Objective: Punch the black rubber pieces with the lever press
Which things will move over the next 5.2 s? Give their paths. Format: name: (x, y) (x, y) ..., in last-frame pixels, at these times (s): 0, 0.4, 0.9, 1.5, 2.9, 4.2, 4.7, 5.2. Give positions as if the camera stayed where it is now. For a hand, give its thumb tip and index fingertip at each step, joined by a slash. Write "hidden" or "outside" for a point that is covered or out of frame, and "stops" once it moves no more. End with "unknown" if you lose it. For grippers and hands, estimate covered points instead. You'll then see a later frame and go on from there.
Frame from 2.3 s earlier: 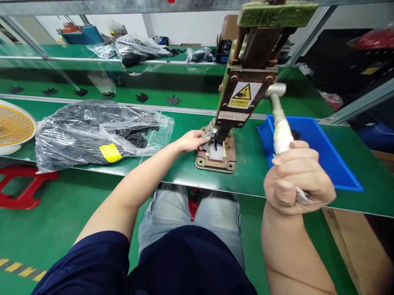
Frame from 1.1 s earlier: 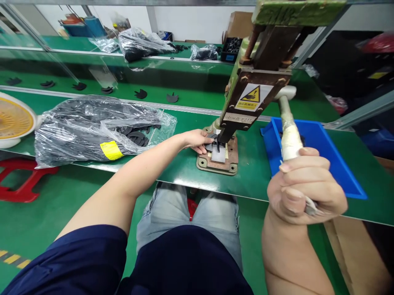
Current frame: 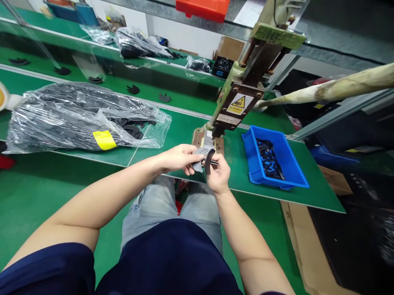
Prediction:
clear plastic bag of rubber pieces: (86, 118) (86, 118) (86, 118) (86, 118) (105, 117) hidden hidden hidden
black curved rubber piece: (204, 160) (205, 159) (200, 163) hidden (179, 92) stops
right hand: (203, 162)/(205, 161) (205, 162)/(204, 159) (202, 167)/(201, 165) (222, 180)/(220, 172) (215, 187)/(213, 183) (211, 186)/(208, 182) (209, 186)/(205, 182) (208, 186)/(205, 182)

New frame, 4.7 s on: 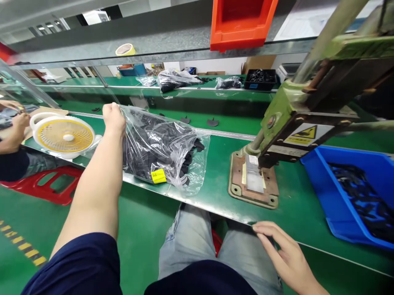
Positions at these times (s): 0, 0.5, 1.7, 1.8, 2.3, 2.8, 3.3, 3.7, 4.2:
right hand: (260, 238)/(254, 231) (259, 237)/(253, 231) (256, 231)/(251, 228) (255, 231)/(251, 228) stops

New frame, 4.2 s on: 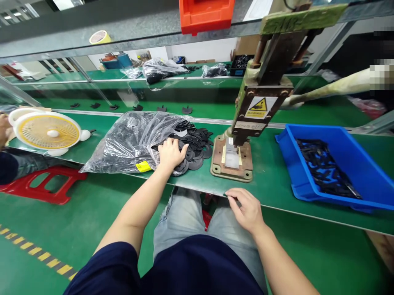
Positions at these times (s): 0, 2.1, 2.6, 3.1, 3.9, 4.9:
tape-wrapped press lever: (345, 86) (345, 86) (345, 86) (345, 86) outside (300, 142)
thin black plastic strip: hidden (325, 171) (242, 183) (224, 199) (230, 150) (233, 152)
left hand: (187, 145)/(178, 142) (199, 171)/(198, 173) (207, 182)/(206, 175) (220, 201)/(221, 196) (224, 152)/(226, 152) (202, 165)/(199, 160)
right hand: (231, 199)/(227, 196) (317, 158)/(335, 171) (247, 190)/(251, 177) (231, 201)/(237, 185) unknown

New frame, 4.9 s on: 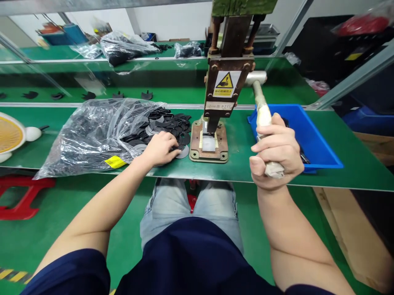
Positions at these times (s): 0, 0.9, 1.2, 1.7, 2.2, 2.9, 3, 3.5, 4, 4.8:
black curved rubber piece: (182, 152) (195, 135) (202, 135) (204, 135) stops
grey-backed curved rubber piece: hidden hidden hidden hidden hidden (166, 155) (166, 153) (152, 126) (168, 130) (205, 138)
left hand: (180, 151)/(178, 147) (199, 138)/(195, 137) (206, 129)/(199, 133) (212, 134)/(207, 131) (207, 128)/(202, 130) (168, 161)/(168, 155) (168, 157)/(168, 153) (157, 127)/(156, 127) (171, 124)/(166, 130) (207, 130)/(204, 133)
right hand: (248, 157)/(257, 159) (251, 158)/(258, 159) (252, 157)/(259, 159) (256, 156)/(259, 160) (251, 154)/(258, 158) (248, 146)/(254, 151) (249, 146)/(254, 151) (253, 145)/(257, 151) (255, 147)/(257, 153) (252, 152)/(256, 155)

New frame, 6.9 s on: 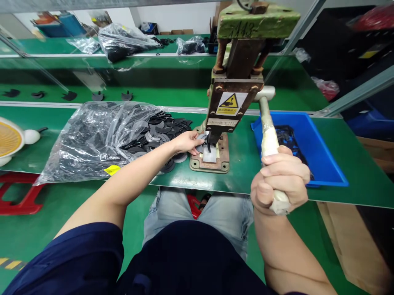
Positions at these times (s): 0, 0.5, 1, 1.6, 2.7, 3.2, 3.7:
tape-wrapped press lever: (270, 141) (277, 138) outside stops
thin black plastic strip: hidden hidden hidden (214, 179) (206, 181) hidden hidden
black curved rubber piece: (209, 146) (209, 146) (203, 148) (206, 180) (198, 182) (193, 173) (176, 99)
grey-backed curved rubber piece: (202, 140) (200, 141) (191, 153) (187, 188) (193, 188) (191, 175) (176, 99)
left hand: (208, 142)/(198, 141) (208, 141)/(199, 142) (203, 144)/(193, 148) (205, 173)/(196, 174) (202, 173)/(194, 178) (198, 162)/(190, 166) (190, 100)/(188, 104)
right hand: (258, 181)/(261, 183) (276, 174)/(278, 176) (283, 143)/(317, 103) (204, 177)/(205, 173) (205, 186)/(201, 180) (216, 182)/(215, 169) (242, 191)/(238, 182)

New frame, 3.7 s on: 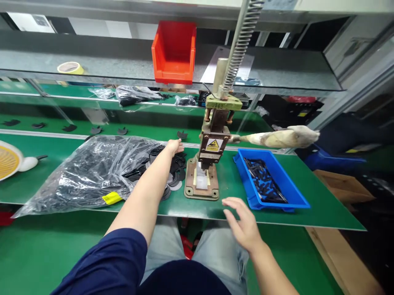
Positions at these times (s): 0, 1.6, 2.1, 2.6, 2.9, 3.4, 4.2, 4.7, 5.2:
tape-wrapped press lever: (277, 138) (277, 138) (277, 138) (277, 138) (277, 138) (264, 160) (240, 171) stops
thin black plastic strip: hidden (260, 182) (201, 221) (200, 224) (190, 184) (202, 177) stops
black curved rubber piece: hidden hidden hidden hidden hidden hidden (160, 170) (155, 164) (185, 177)
left hand: (184, 138)/(183, 141) (180, 210)/(180, 207) (200, 220)/(201, 211) (199, 224)/(199, 219) (188, 180)/(189, 178) (195, 175)/(200, 175) (161, 175)/(158, 169) (158, 168)/(153, 167) (184, 176)/(183, 176)
right hand: (228, 212)/(224, 203) (260, 178)/(258, 175) (209, 210)/(209, 216) (205, 213)/(205, 220) (260, 168)/(255, 160) (263, 164)/(266, 168) (234, 198)/(240, 205) stops

